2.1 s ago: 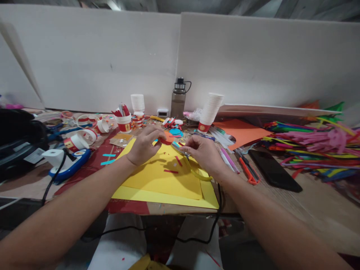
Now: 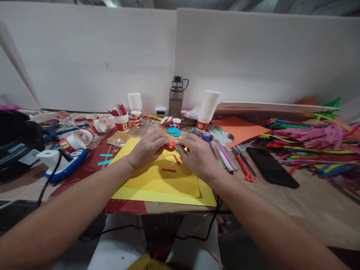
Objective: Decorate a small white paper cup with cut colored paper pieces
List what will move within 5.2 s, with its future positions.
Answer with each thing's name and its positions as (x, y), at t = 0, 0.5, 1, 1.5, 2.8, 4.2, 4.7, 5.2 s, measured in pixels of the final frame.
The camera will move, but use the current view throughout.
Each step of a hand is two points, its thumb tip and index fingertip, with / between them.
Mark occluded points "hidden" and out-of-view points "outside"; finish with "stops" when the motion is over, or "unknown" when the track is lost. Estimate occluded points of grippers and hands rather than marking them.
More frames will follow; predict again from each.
left hand: (164, 144)/(170, 147) (164, 144)/(172, 144) (165, 143)/(170, 140) (174, 146)/(171, 139) (168, 133)/(168, 139) (169, 135)/(167, 137) (174, 147)/(170, 131) (168, 147)/(174, 138)
right hand: (179, 146)/(176, 148) (176, 149)/(173, 149) (176, 148)/(174, 137) (175, 145)/(180, 132) (176, 147)/(180, 133) (177, 146)/(181, 133) (181, 144)/(181, 130) (184, 144)/(180, 140)

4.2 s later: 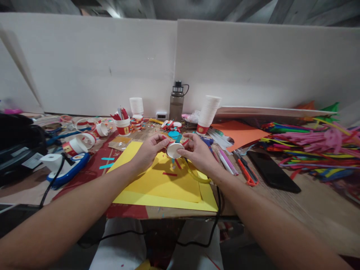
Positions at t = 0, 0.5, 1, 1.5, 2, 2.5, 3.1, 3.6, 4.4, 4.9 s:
left hand: (170, 139)/(168, 141) (175, 151)/(171, 135) (169, 151)/(175, 143) (173, 150)/(173, 141) (176, 151)/(173, 141) (175, 147)/(175, 146) (169, 137)/(169, 135) (175, 148)/(176, 147) stops
right hand: (177, 150)/(182, 137) (181, 148)/(182, 134) (185, 149)/(181, 145) (187, 152)/(175, 144) (183, 153)/(176, 145) (178, 157)/(179, 145) (178, 153)/(182, 136) (183, 139)/(181, 141) (189, 135)/(187, 137) (177, 145)/(180, 147)

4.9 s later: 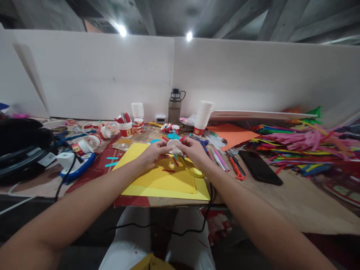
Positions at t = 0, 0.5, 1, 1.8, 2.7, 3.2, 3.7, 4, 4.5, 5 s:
small white paper cup with orange disc and colored strips: (174, 147) (172, 147) (169, 141) (169, 141) (160, 139) (160, 139) (165, 144) (161, 138) (158, 136) (158, 135)
blue hot glue gun: (202, 143) (202, 143) (202, 143) (202, 143) (202, 143) (200, 140) (206, 131) (201, 124) (197, 127) (196, 129)
left hand: (173, 147)/(173, 145) (170, 144)/(167, 144) (166, 140)/(164, 140) (168, 140)/(165, 140) (163, 139)/(156, 137) (158, 140)/(161, 136) (161, 142)/(162, 142) (156, 137)/(156, 135) (152, 134)/(151, 131) (151, 134)/(151, 131)
right hand: (175, 144)/(178, 146) (174, 144)/(175, 145) (170, 140)/(175, 141) (171, 141)/(174, 142) (197, 133)/(199, 132) (197, 146)/(198, 144) (202, 138)/(206, 132) (197, 136)/(198, 131) (192, 141)/(193, 134) (191, 142)/(192, 136)

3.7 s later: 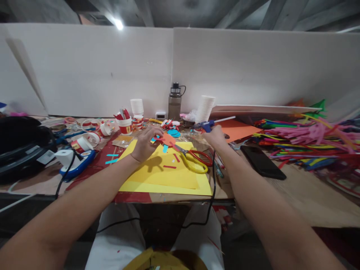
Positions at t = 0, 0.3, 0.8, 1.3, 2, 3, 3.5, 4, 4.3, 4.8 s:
small white paper cup with orange disc and colored strips: (166, 140) (162, 134) (158, 131) (158, 131) (158, 130) (160, 137) (162, 135) stops
blue hot glue gun: (207, 126) (203, 119) (198, 121) (198, 124) (198, 125) (196, 128) (198, 128) (202, 132) (205, 135) (209, 141)
left hand: (161, 138)/(162, 137) (156, 132)/(156, 131) (152, 130)/(151, 126) (151, 130)/(151, 126) (150, 130)/(151, 126) (155, 133)/(157, 132) (155, 133)/(157, 131) (152, 133)/(156, 130) (152, 133)/(156, 130) (155, 134)/(158, 131)
right hand: (203, 133)/(208, 128) (199, 131)/(199, 127) (193, 136)/(194, 129) (192, 137)/(193, 131) (192, 138)/(193, 132) (190, 140)/(188, 129) (194, 138)/(194, 132) unknown

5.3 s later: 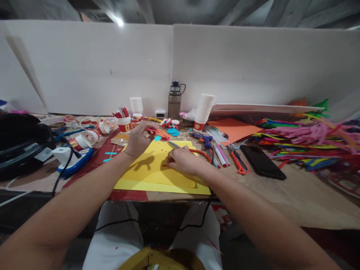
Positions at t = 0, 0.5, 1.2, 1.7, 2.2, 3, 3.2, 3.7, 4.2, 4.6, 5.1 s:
small white paper cup with orange disc and colored strips: (161, 134) (161, 134) (161, 135) (164, 138) (166, 141) (168, 140) (168, 141) (164, 130) (168, 131) stops
red paper strip: (166, 166) (166, 166) (169, 157) (177, 137) (177, 138) (174, 139) (173, 139) hidden hidden hidden hidden
left hand: (153, 133)/(156, 130) (153, 133)/(156, 129) (154, 133)/(156, 129) (157, 135)/(159, 133) (160, 138)/(161, 135) (164, 141)/(162, 135) (165, 142)/(162, 135) (166, 136)/(162, 131) (166, 135)/(165, 135) stops
right hand: (170, 165)/(169, 166) (168, 166)/(168, 165) (174, 157)/(171, 156) (180, 138)/(180, 138) (178, 138)/(179, 136) (178, 141)/(173, 140) (180, 143)/(172, 140) (174, 144)/(174, 133) (179, 132)/(175, 137) (180, 133)/(177, 138) (180, 134)/(177, 135)

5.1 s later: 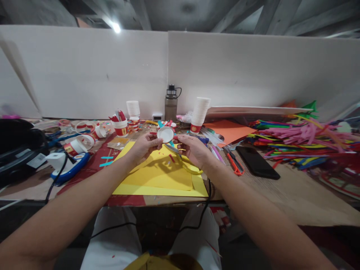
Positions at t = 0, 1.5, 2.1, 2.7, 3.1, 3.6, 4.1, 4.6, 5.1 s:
small white paper cup with orange disc and colored strips: (165, 135) (165, 135) (164, 135) (165, 136) (166, 137) (165, 139) (166, 139) (166, 148) (162, 157)
left hand: (164, 140)/(164, 138) (164, 140)/(164, 137) (163, 139)/(163, 138) (164, 141)/(164, 138) (164, 142)/(164, 139) (164, 142)/(162, 142) (165, 143)/(163, 142) (165, 152)/(160, 151) (159, 158)/(156, 157)
right hand: (177, 137)/(173, 138) (175, 137)/(174, 139) (184, 129)/(185, 134) (181, 131)/(181, 134) (183, 130)/(186, 132) (185, 128)/(191, 137) (184, 131)/(189, 138) (179, 137)/(183, 140) (179, 138)/(182, 143)

